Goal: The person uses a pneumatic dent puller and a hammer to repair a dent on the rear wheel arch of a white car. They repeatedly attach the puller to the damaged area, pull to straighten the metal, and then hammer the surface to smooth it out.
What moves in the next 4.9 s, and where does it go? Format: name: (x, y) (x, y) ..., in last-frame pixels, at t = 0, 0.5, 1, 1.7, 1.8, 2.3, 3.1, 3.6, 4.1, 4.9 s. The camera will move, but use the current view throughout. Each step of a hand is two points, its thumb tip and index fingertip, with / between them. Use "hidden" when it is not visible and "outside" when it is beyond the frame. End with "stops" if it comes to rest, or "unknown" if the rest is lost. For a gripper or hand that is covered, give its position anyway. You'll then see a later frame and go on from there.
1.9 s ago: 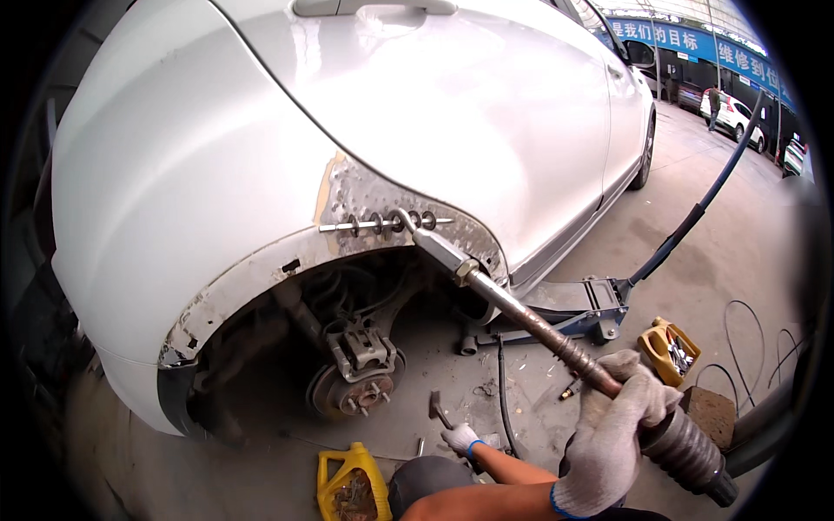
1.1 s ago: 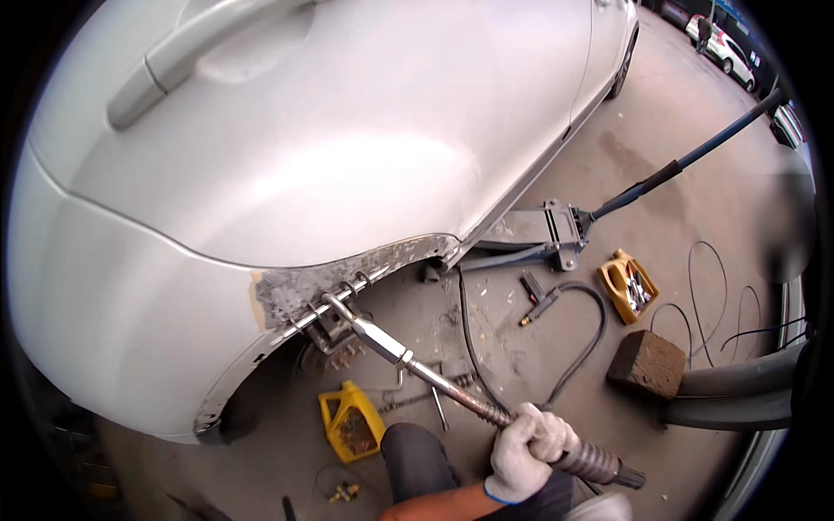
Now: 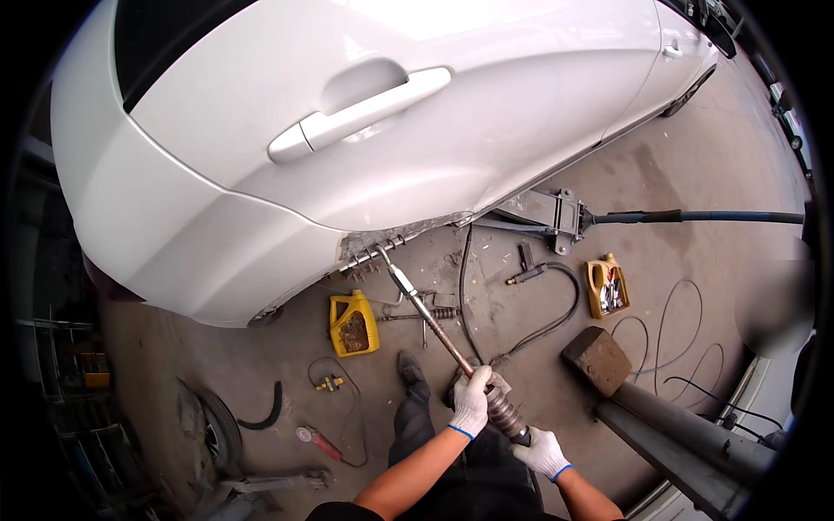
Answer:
slide hammer dent puller: (457, 357) (452, 346) (456, 364) (531, 366) (529, 356) (496, 298) hidden hidden hidden hidden
thin steel rod: (378, 253) (378, 253) (378, 253) (383, 250) (384, 249) (379, 271) (356, 268) (309, 343) (332, 349) (344, 337)
left hand: (485, 368)/(492, 377) (468, 348)/(478, 361) (479, 377)/(486, 385) (365, 270)/(370, 264) (363, 267)/(370, 264) (348, 273)/(352, 263) (322, 261)/(326, 251) (287, 353)/(289, 347) (329, 362)/(331, 358) (343, 350)/(341, 346)
right hand: (512, 448)/(521, 440) (510, 446)/(516, 436) (517, 448)/(524, 440) (548, 446)/(551, 450) (541, 429)/(543, 434) (505, 342)/(510, 335) (388, 240)/(386, 228) (390, 232)/(381, 233) (350, 328)/(344, 322) (351, 329)/(346, 324)

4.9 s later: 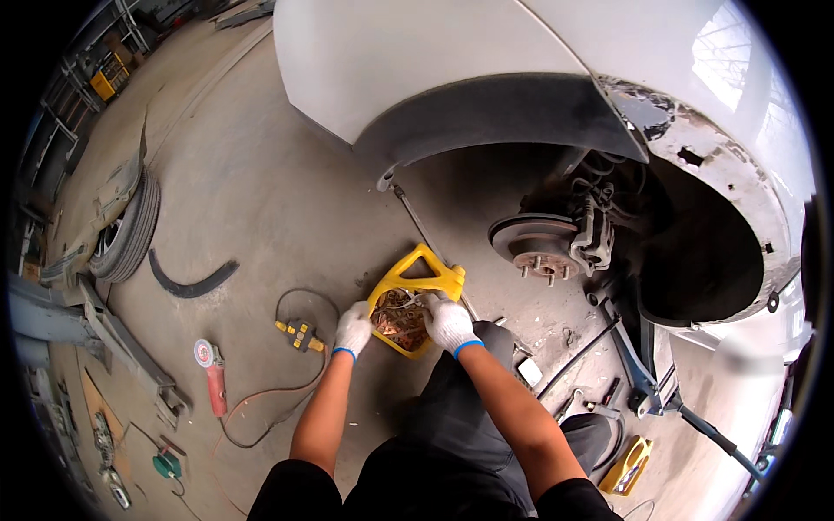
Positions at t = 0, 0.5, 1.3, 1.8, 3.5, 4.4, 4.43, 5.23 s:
thin steel rod: (395, 307) (413, 296) hidden hidden hidden hidden hidden hidden
silver pliers: hidden hidden hidden (399, 301) (671, 369) (754, 318) (754, 319) (603, 408)
left hand: (365, 317)/(364, 308) (410, 316)/(400, 313) (408, 305)/(406, 301) (405, 304)/(402, 297) (525, 452)/(521, 453) (520, 411)/(516, 407) (522, 408)/(518, 405) (592, 421)/(593, 419)
right hand: (427, 312)/(426, 298) (571, 364)/(576, 350) (556, 403)/(561, 393) (508, 390)/(514, 376) (657, 387)/(650, 390) (742, 355)/(746, 344) (743, 355)/(747, 345) (611, 433)/(595, 426)

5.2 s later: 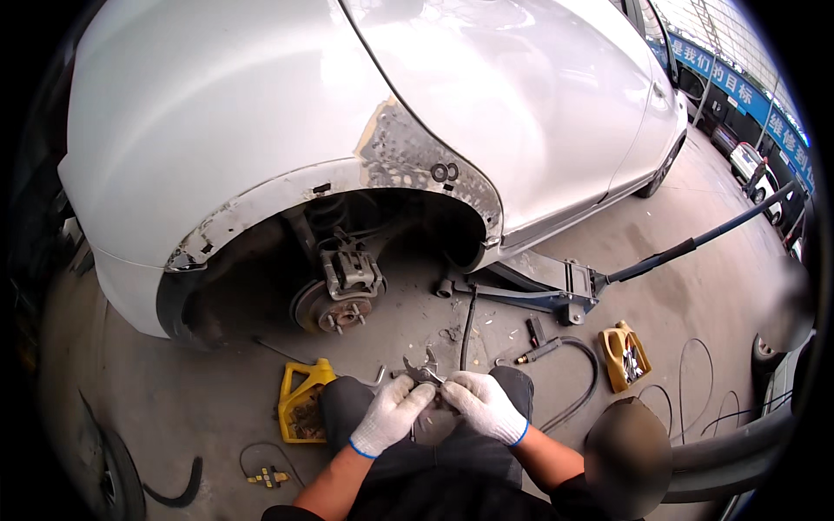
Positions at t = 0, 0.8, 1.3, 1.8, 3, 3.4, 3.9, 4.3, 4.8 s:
silver pliers: (426, 375) (432, 372) (424, 404) (492, 225) (409, 395) (400, 313) (464, 202) (457, 199) (361, 376)
left hand: (425, 390)/(436, 387) (428, 397)/(419, 398) (419, 381)/(424, 384) (407, 394)/(414, 397) (359, 395)/(373, 397) (286, 477)/(297, 473) (294, 377)/(310, 380) (353, 341)/(372, 343) (322, 360)/(335, 358)
right hand: (446, 387)/(438, 391) (434, 389)/(435, 399) (423, 420)/(427, 411) (487, 276)/(502, 255) (424, 406)/(412, 394) (412, 340)/(403, 315) (467, 249)/(479, 234) (472, 235)/(472, 225) (394, 410)/(390, 388)

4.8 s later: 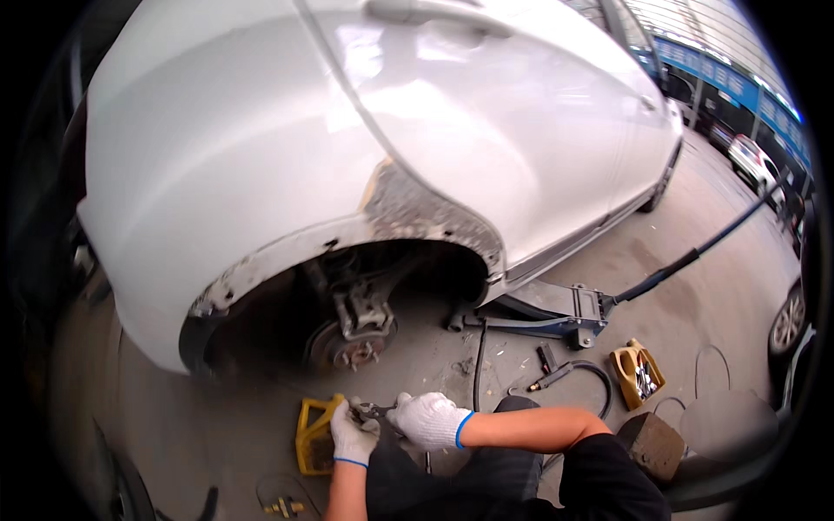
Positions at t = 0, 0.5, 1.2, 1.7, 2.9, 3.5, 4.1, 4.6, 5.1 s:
body hammer with long flat head: (428, 433) (428, 433) (428, 433) (433, 429) (407, 395) (472, 295) (432, 292) (418, 288) (445, 291)
silver pliers: (375, 412) (344, 448) (338, 450) hidden hidden hidden hidden hidden hidden
left hand: (338, 397)/(350, 395) (315, 445)/(323, 445) (331, 452)/(331, 453) (334, 445)/(329, 434) (349, 266)/(368, 219) (385, 262)/(385, 236) (380, 254)/(381, 234) stops
right hand: (407, 442)/(403, 422) (360, 450)/(367, 445) (412, 411)/(420, 403) (412, 455)/(418, 461) (401, 408)/(403, 413) (446, 315)/(442, 312) (409, 306)/(413, 302) (397, 310)/(407, 302) (414, 306)/(416, 300)

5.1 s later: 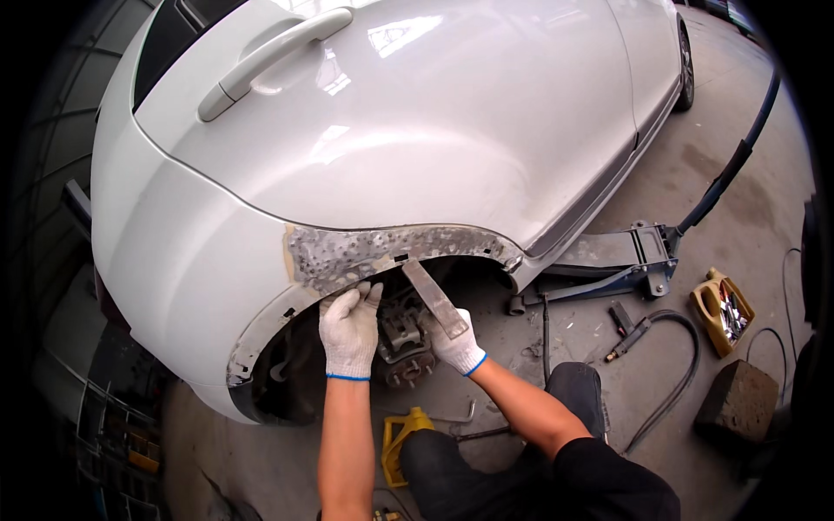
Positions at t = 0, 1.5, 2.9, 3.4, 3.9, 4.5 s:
body hammer with long flat head: (438, 303) (510, 376) (493, 401) stops
curved black wheel arch trim: hidden hidden outside outside outside (234, 473)
left hand: (353, 293)/(346, 279) (264, 276)/(221, 242) outside (340, 519)/(325, 516) (339, 516)/(325, 510) (154, 464)/(163, 458)
right hand: (420, 323)/(421, 316) (507, 397)/(513, 392) (332, 289)/(332, 268) unknown

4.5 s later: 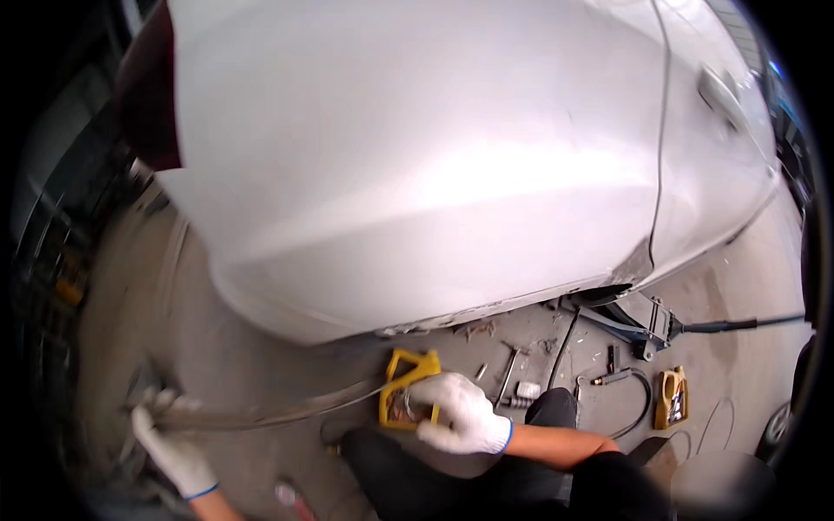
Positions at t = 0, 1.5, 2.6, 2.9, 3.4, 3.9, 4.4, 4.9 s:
curved black wheel arch trim: (267, 418) (667, 388) (647, 321) (632, 334) (634, 316) (611, 310) (624, 302) (598, 306)
left hand: (138, 406)/(151, 391) (437, 352)/(467, 351) (446, 345)/(463, 346) (457, 353)/(467, 353) (451, 343)/(463, 346) (400, 342)/(432, 346) (455, 337)/(471, 333) (467, 349)/(476, 341)
right hand: (423, 421)/(420, 393) (733, 334)/(705, 330) (653, 330)/(643, 331) (640, 337)/(621, 349) (640, 333)/(623, 339) (652, 321)/(626, 327) (646, 322)/(635, 314) (641, 317)/(639, 315)

